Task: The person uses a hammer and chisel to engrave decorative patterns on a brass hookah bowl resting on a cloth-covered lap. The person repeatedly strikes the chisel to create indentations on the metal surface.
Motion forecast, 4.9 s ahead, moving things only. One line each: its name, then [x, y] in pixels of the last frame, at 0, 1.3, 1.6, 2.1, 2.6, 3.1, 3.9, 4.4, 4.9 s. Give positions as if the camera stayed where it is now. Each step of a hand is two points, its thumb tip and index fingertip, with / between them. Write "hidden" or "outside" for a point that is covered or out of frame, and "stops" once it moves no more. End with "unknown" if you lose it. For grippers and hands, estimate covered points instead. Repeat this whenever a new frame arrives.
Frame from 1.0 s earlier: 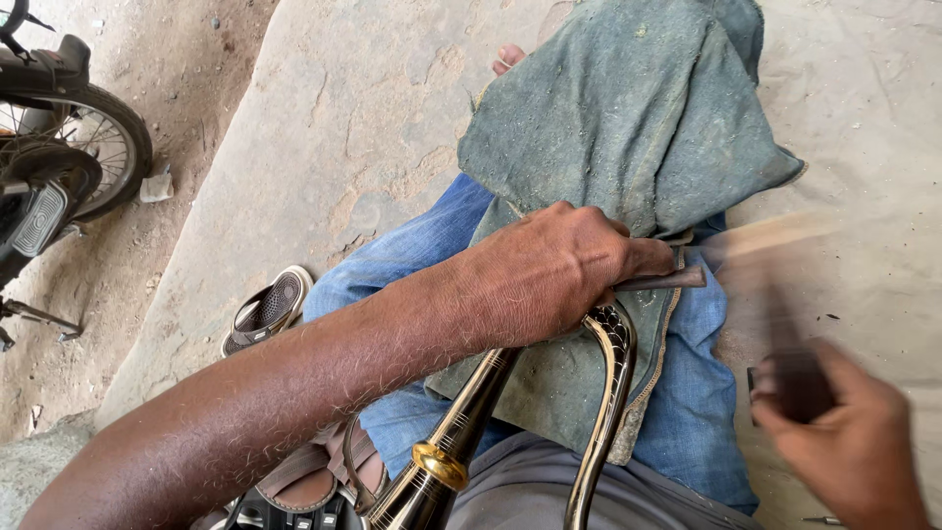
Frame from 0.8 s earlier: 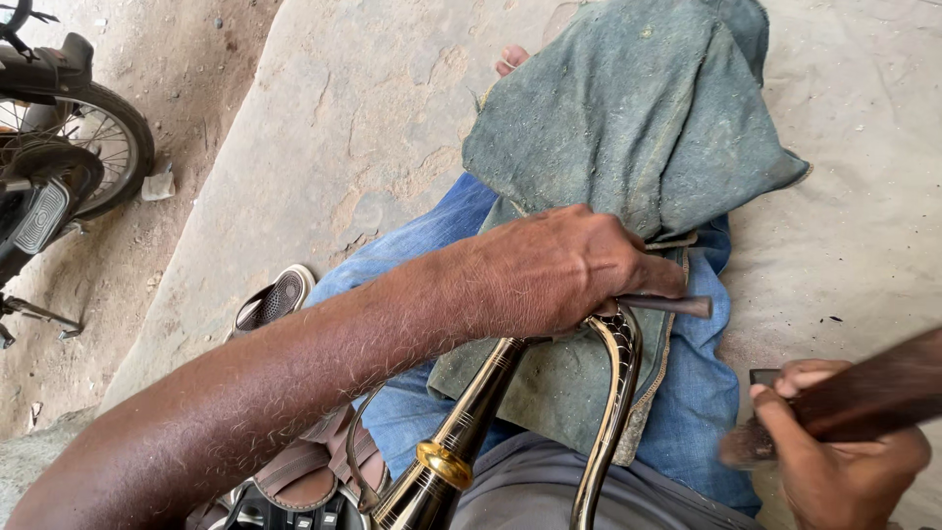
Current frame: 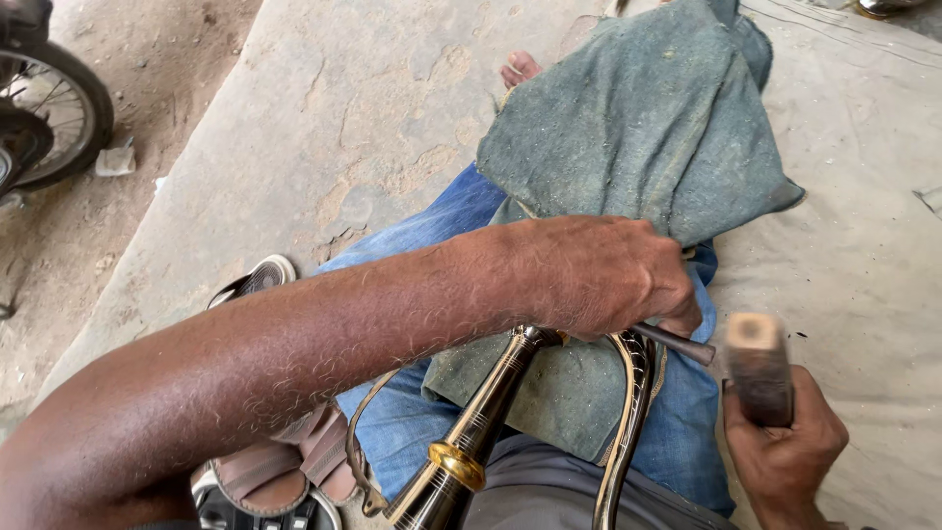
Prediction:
dark wooden mallet stick: [758, 368] [704, 78] [720, 72] [841, 141] [804, 327] [845, 345] [902, 118] [797, 62] [694, 144]
small metal chisel: [671, 340] [571, 204] [586, 206] [611, 199] [675, 263] [669, 266] [610, 216] [554, 220] [535, 239]
left hand: [669, 307]/[683, 334] [583, 245]/[569, 195] [593, 253]/[583, 197] [608, 245]/[624, 170] [624, 286]/[691, 247] [642, 286]/[722, 248] [597, 259]/[609, 194] [568, 259]/[550, 201] [564, 269]/[531, 263]
right hand: [734, 381]/[753, 386] [789, 162]/[748, 96] [763, 156]/[708, 100] [841, 252]/[851, 208] [743, 409]/[787, 348] [757, 419]/[786, 373] [819, 259]/[826, 180] [757, 164]/[722, 83] [816, 163]/[711, 110]

